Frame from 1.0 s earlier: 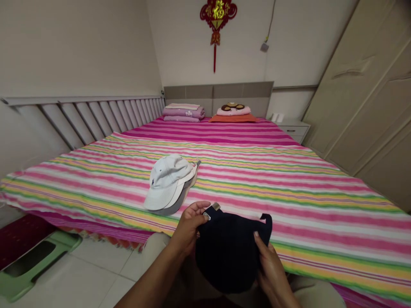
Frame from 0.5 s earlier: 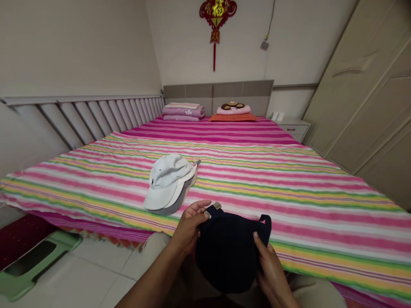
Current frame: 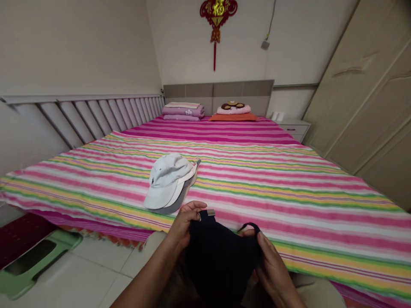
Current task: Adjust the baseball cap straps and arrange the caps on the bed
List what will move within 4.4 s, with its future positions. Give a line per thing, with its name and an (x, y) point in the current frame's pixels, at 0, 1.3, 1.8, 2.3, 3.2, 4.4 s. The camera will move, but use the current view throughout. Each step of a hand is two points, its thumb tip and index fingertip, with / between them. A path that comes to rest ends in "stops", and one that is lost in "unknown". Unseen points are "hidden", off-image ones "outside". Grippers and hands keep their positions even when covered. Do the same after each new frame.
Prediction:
dark navy baseball cap: (222, 258) (237, 268) (244, 266) (242, 265) (239, 260) (244, 260)
left hand: (199, 220)/(204, 206) (229, 231)/(228, 218) (228, 237)/(233, 235) (232, 241)/(225, 235) (225, 207)/(230, 208) (243, 211)/(238, 208)
right hand: (256, 231)/(247, 232) (236, 225)/(232, 216) (254, 213)/(247, 203) (247, 212)/(241, 203) (275, 204)/(270, 208) unknown

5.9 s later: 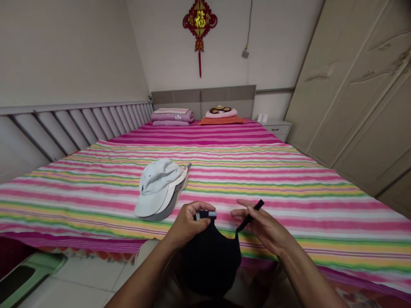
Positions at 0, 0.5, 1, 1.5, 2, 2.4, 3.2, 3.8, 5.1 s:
dark navy baseball cap: (213, 259) (216, 263) (216, 262) (219, 264) (218, 266) (219, 268) (226, 271) (219, 263) (219, 265)
left hand: (212, 222)/(214, 210) (207, 226)/(212, 207) (212, 217)/(210, 208) (212, 215)/(210, 210) (210, 225)/(211, 213) (215, 222)/(214, 213) (226, 225)/(226, 218) (214, 214)/(215, 208) (215, 214)/(216, 205)
right hand: (247, 207)/(239, 201) (228, 227)/(222, 233) (238, 226)/(230, 217) (245, 224)/(237, 213) (245, 223)/(235, 209) (248, 221)/(239, 209) (226, 221)/(228, 222) (234, 210)/(233, 223) (228, 215)/(230, 230)

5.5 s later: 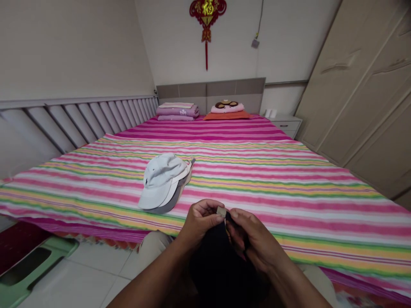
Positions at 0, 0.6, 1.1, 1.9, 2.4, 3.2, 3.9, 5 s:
dark navy baseball cap: (222, 265) (221, 267) (221, 265) (220, 264) (221, 266) (222, 266) (220, 266) (226, 254)
left hand: (225, 218)/(223, 206) (223, 218)/(225, 212) (213, 204)/(217, 204) (217, 206)/(220, 206) (220, 211)/(222, 209) (221, 218)/(220, 225) (217, 219)/(216, 222) (214, 205)/(212, 213)
right hand: (230, 210)/(232, 226) (228, 214)/(231, 221) (229, 216)/(233, 229) (225, 215)/(231, 226) (224, 213)/(231, 224) (227, 222)/(230, 227) (227, 215)/(228, 225) (242, 212)/(248, 217)

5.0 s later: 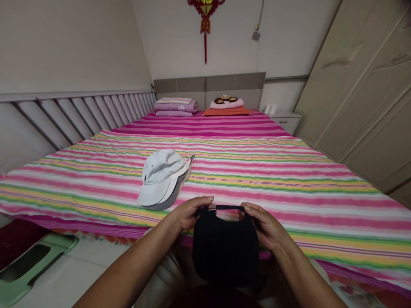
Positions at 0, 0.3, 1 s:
dark navy baseball cap: (226, 250) (226, 250) (225, 230)
left hand: (214, 201)/(212, 209) (214, 205)/(212, 210) (197, 184)/(203, 189)
right hand: (243, 207)/(248, 213) (242, 207)/(246, 211) (263, 223)/(251, 224)

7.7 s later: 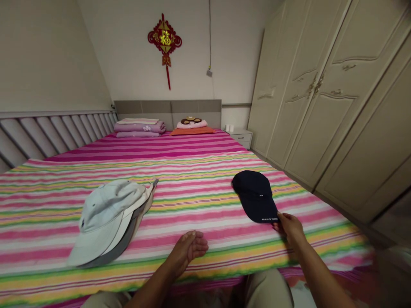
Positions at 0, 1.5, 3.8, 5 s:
pale blue-gray baseball cap: (107, 216) (107, 216) (126, 195) (198, 260)
left hand: (196, 230)/(201, 235) (196, 231)/(200, 237) (115, 244)/(108, 230) (172, 248)/(182, 245)
right hand: (276, 212)/(278, 214) (268, 222)/(272, 225) (187, 273)/(192, 289) (215, 236)/(206, 239)

